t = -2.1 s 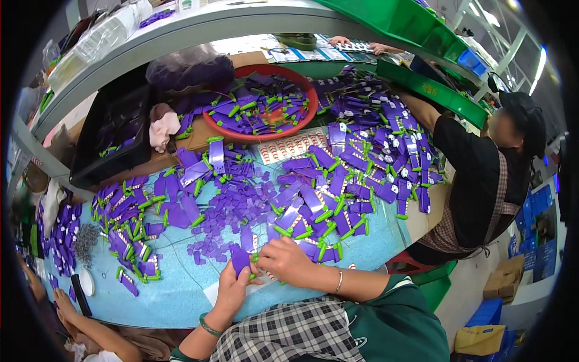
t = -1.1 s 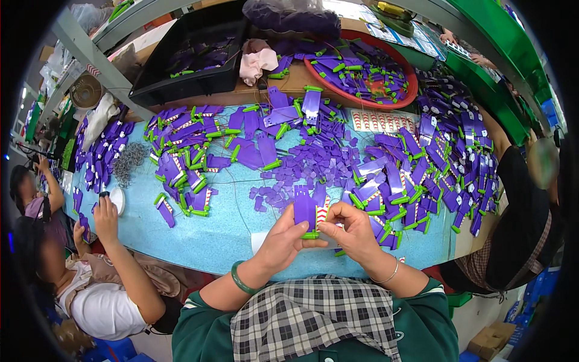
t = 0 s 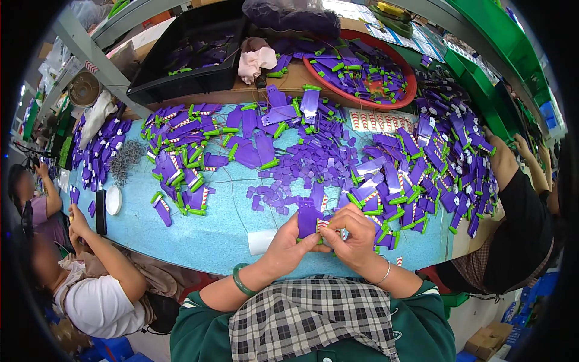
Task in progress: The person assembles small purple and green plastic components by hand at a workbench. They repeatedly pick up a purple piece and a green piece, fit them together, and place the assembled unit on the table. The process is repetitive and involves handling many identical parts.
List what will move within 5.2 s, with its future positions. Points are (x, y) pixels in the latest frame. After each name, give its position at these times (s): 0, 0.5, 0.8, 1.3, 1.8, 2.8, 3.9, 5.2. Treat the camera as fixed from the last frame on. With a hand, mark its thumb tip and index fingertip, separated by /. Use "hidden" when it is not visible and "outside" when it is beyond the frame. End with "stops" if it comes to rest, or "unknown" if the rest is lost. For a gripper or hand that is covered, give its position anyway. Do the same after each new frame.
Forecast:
purple plastic part with green bar: (308, 222) (315, 233) (322, 239) (314, 234) (323, 250) (343, 205) (325, 252) (220, 203)
red and white teeth sticker: (322, 224) (311, 235) (324, 247) (325, 236) (336, 225) (354, 204) (320, 251) (230, 201)
small green plastic piece: hidden hidden hidden hidden hidden (319, 190) (318, 251) hidden
left hand: (319, 234)/(322, 218) (312, 220)/(323, 243) (321, 232)/(319, 239) (307, 244)/(308, 250) (312, 253)/(316, 257) (314, 198)/(317, 186) (310, 253)/(312, 244) (216, 197)/(223, 189)
right hand: (321, 226)/(329, 229) (307, 240)/(308, 218) (329, 216)/(313, 217) (322, 221)/(324, 227) (322, 238)/(324, 254) (350, 219)/(350, 200) (334, 254)/(318, 241) (299, 203)/(297, 195)

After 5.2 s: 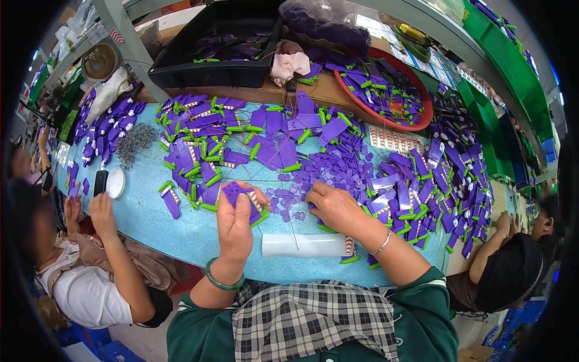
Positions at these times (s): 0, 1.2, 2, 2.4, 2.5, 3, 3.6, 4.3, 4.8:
purple plastic part with green bar: (244, 202) (325, 237) hidden hidden hidden hidden hidden hidden hidden
purple plastic part with green bar: (288, 153) (288, 153) (285, 150) (308, 212) (322, 223) (321, 228) (315, 220) (320, 219) (325, 225)
red and white teeth sticker: (349, 246) (349, 246) (349, 246) (349, 246) (349, 246) (348, 235) (337, 223) (336, 219) (340, 230)
left hand: (241, 195)/(248, 187) (334, 235)/(333, 236) (285, 157)/(275, 137) (310, 216)/(316, 206) (325, 230)/(329, 219) (330, 237)/(335, 233) (325, 227)/(328, 217) (323, 235)/(332, 209) (336, 241)/(339, 224)
right hand: (313, 210)/(312, 202) (335, 228)/(340, 225) (350, 240)/(347, 233) (346, 239)/(346, 235) (346, 239)/(345, 236) (353, 236)/(355, 232) (336, 233)/(339, 226) (330, 232)/(336, 230) (337, 233)/(345, 235)

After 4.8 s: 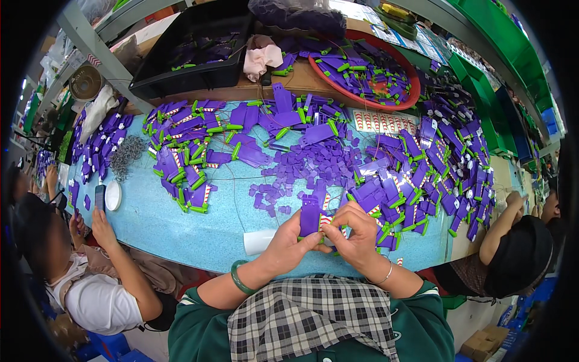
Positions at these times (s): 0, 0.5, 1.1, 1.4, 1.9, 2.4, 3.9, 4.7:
purple plastic part with green bar: (310, 218) (317, 224) (321, 226) (315, 218) (316, 222) (318, 222) (323, 246) (338, 194)
red and white teeth sticker: (325, 222) (327, 227) (330, 234) (323, 225) hidden hidden (332, 246) (346, 192)
left hand: (322, 233)/(325, 215) (324, 237)/(328, 224) (314, 223)/(332, 218) (313, 217)/(321, 214) (326, 229)/(326, 214) (324, 232)/(330, 222) (309, 247)/(309, 252) (294, 168)/(295, 163)
right hand: (323, 225)/(332, 227) (326, 231)/(336, 236) (313, 247)/(310, 216) (322, 228)/(321, 211) (328, 229)/(334, 230) (326, 225)/(334, 207) (312, 226)/(314, 239) (338, 209)/(335, 191)

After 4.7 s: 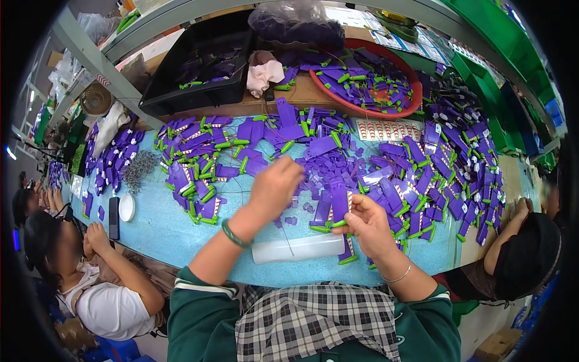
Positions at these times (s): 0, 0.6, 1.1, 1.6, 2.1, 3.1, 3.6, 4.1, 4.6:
purple plastic part with green bar: (340, 205) (329, 208) (327, 220) (318, 246) (313, 229) (323, 247) (232, 210) (280, 224) (302, 225)
red and white teeth sticker: (349, 202) (338, 205) (340, 218) (315, 241) (321, 223) (269, 212) (240, 206) hidden hidden
small green plastic piece: hidden (270, 171) (300, 214) (323, 241) (325, 230) (279, 223) (253, 219) hidden hidden
left hand: (299, 180)/(299, 175) (274, 181)/(268, 169) (304, 224)/(301, 209) (317, 244)/(318, 233) (318, 221)/(324, 222) (333, 241)/(332, 244) (228, 201)/(239, 193) (285, 215)/(290, 210) (312, 224)/(312, 219)
right hand: (342, 218)/(338, 201) (336, 231)/(338, 195) (343, 233)/(341, 218) (335, 248)/(328, 237) (333, 241)/(331, 225) (329, 256)/(337, 252) (339, 198)/(337, 195) (319, 223)/(316, 217) (326, 223)/(324, 219)

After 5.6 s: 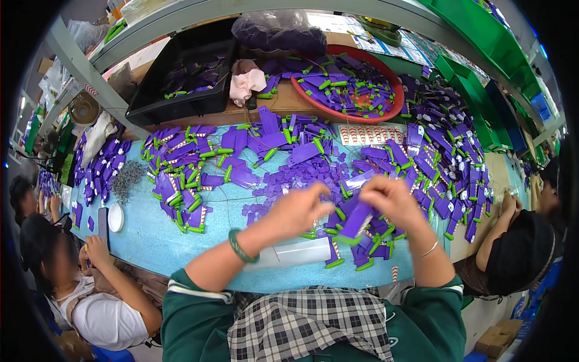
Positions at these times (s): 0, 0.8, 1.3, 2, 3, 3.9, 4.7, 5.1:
purple plastic part with green bar: hidden (236, 186) (239, 215) (231, 223) (270, 225) (278, 231) (268, 236) (273, 242)
empty white sticker backing strip: (288, 253) (303, 274) (396, 296) hidden hidden hidden hidden hidden
sheet of red and white stickers: (371, 135) (371, 135) (371, 135) (367, 136) (376, 136) (333, 222) (326, 227) (333, 224)
left hand: (328, 204)/(321, 197) (233, 193)/(232, 175) (239, 211)/(243, 201) (237, 224)/(239, 215) (277, 229)/(281, 220) (294, 231)/(295, 232) (285, 236)/(284, 231) (291, 240)/(289, 236)
right hand: (363, 197)/(363, 197) (351, 275)/(352, 269) (386, 316)/(390, 312) (359, 140)/(357, 136) (413, 151)/(405, 129) (312, 245)/(305, 231) (304, 242)/(298, 220) (295, 240)/(298, 229)

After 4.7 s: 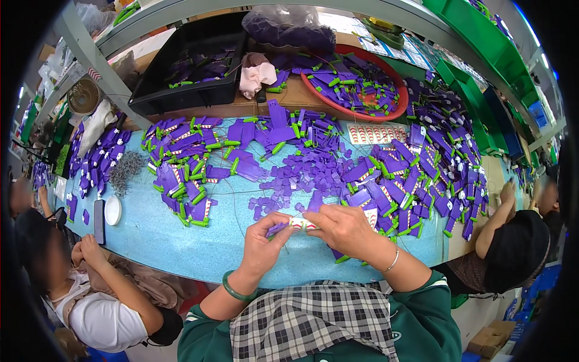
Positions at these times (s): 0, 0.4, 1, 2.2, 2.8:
sheet of red and white stickers: (335, 221) (341, 218) (332, 227) (340, 235) (342, 229)
left hand: (294, 229)/(293, 225) (299, 233)/(297, 229) (294, 235)/(292, 232) (293, 237)/(294, 242) (296, 241)/(295, 237)
right hand: (313, 236)/(308, 213) (305, 233)/(308, 222) (323, 232)/(335, 229) (301, 241)/(303, 236) (310, 234)/(310, 227)

